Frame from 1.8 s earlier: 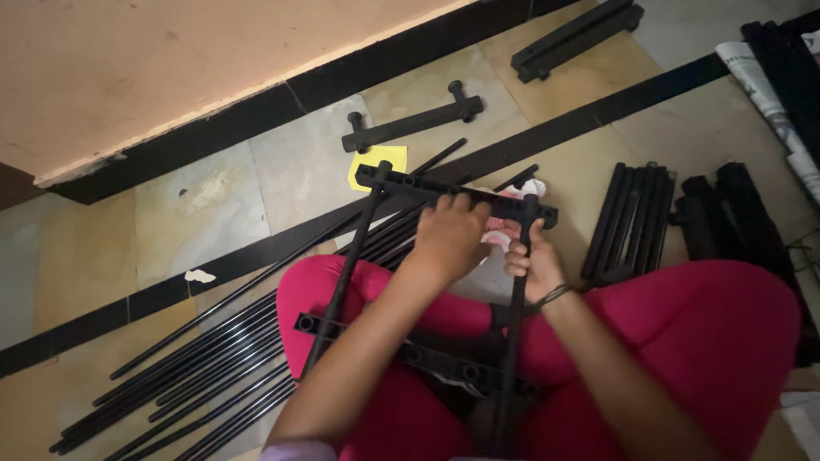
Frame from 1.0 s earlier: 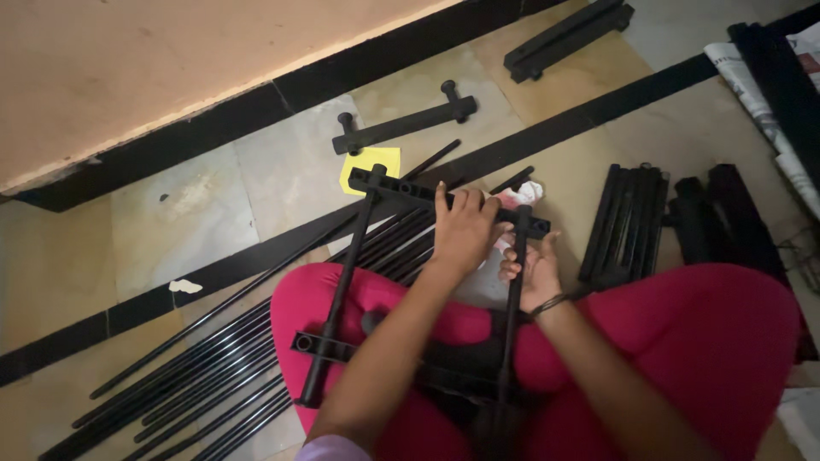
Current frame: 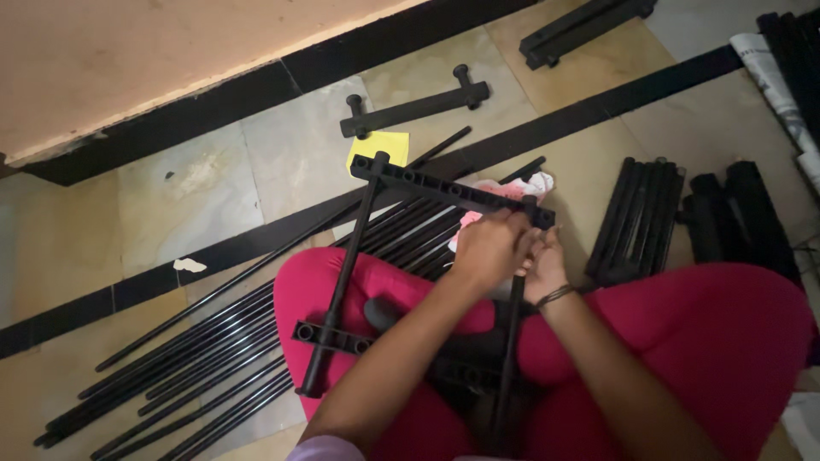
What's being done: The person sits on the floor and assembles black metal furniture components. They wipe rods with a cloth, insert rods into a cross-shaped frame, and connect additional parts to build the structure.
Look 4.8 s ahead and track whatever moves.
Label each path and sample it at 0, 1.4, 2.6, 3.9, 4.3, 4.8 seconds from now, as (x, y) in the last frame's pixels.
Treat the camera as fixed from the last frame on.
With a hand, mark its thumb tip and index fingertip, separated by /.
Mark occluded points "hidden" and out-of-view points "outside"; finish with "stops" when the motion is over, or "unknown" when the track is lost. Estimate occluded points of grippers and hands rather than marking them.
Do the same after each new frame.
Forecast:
left hand: (534, 234)/(520, 232) (526, 206)/(531, 231) (512, 205)/(531, 226) (508, 203)/(529, 235) (503, 202)/(520, 225) (511, 204)/(529, 221)
right hand: (558, 224)/(532, 233) (556, 217)/(530, 230) (561, 211)/(538, 234) (552, 210)/(534, 239) (554, 214)/(517, 223) (560, 211)/(527, 212)

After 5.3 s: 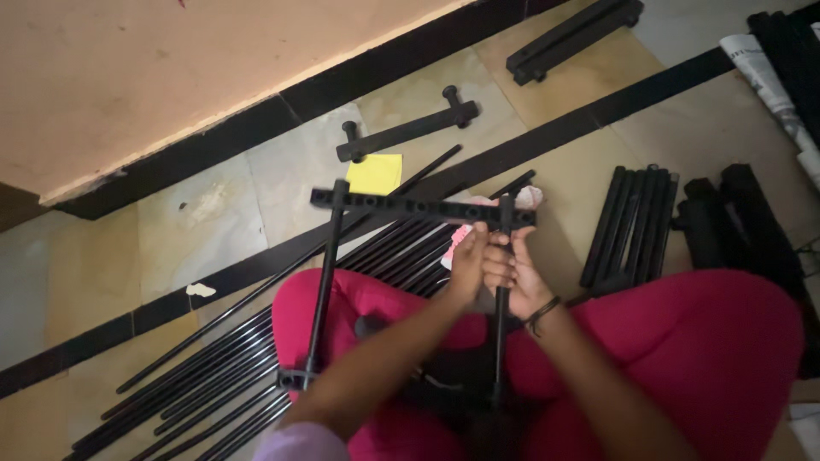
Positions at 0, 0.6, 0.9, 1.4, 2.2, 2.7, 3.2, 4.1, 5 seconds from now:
black rack frame with two rods and two crossbars: (411, 298) (406, 321) (411, 318) (410, 321) (411, 322) (411, 319) (411, 318) (421, 318) (433, 264)
left hand: (479, 226)/(501, 241) (460, 239)/(492, 253) (468, 235)/(486, 246) (466, 235)/(496, 253) (463, 237)/(493, 261) (464, 235)/(488, 252) (486, 241)/(469, 249) (453, 235)/(458, 219) (513, 341)/(498, 271)
right hand: (521, 228)/(505, 243) (508, 234)/(495, 254) (502, 237)/(489, 248) (511, 231)/(499, 256) (509, 233)/(496, 262) (508, 232)/(483, 252) (511, 233)/(487, 256) (484, 267)/(486, 265) (568, 235)/(532, 253)

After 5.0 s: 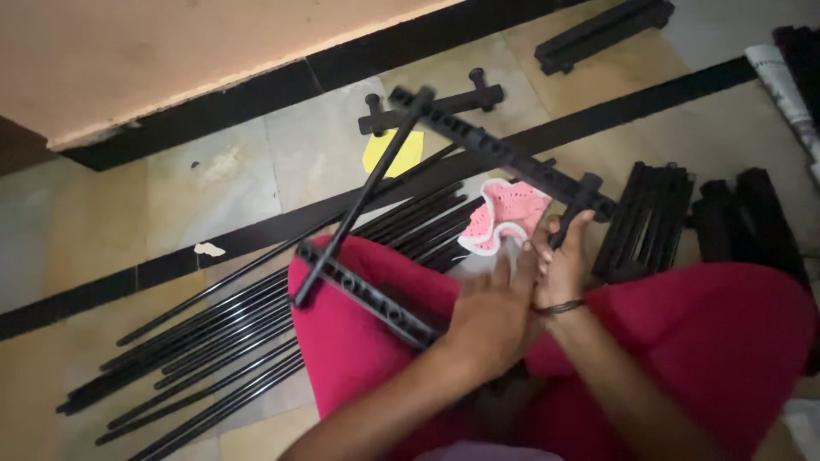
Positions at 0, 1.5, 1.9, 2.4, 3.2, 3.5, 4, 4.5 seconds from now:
black rack frame with two rods and two crossbars: (451, 233) (483, 180) (487, 190) (481, 193) (484, 191) (480, 198) stops
left hand: (530, 312)/(522, 242) (466, 265)/(480, 239) (527, 265)/(533, 240) (526, 255)/(519, 253) (505, 265)/(537, 241) (500, 281)/(515, 241) (536, 273)/(520, 244) (529, 250)/(526, 241)
right hand: (593, 215)/(552, 231) (556, 218)/(569, 231) (554, 222)/(565, 241) (547, 219)/(561, 247) (553, 220)/(565, 241) (547, 225)/(561, 241) (548, 220)/(560, 250) (539, 229)/(550, 242)

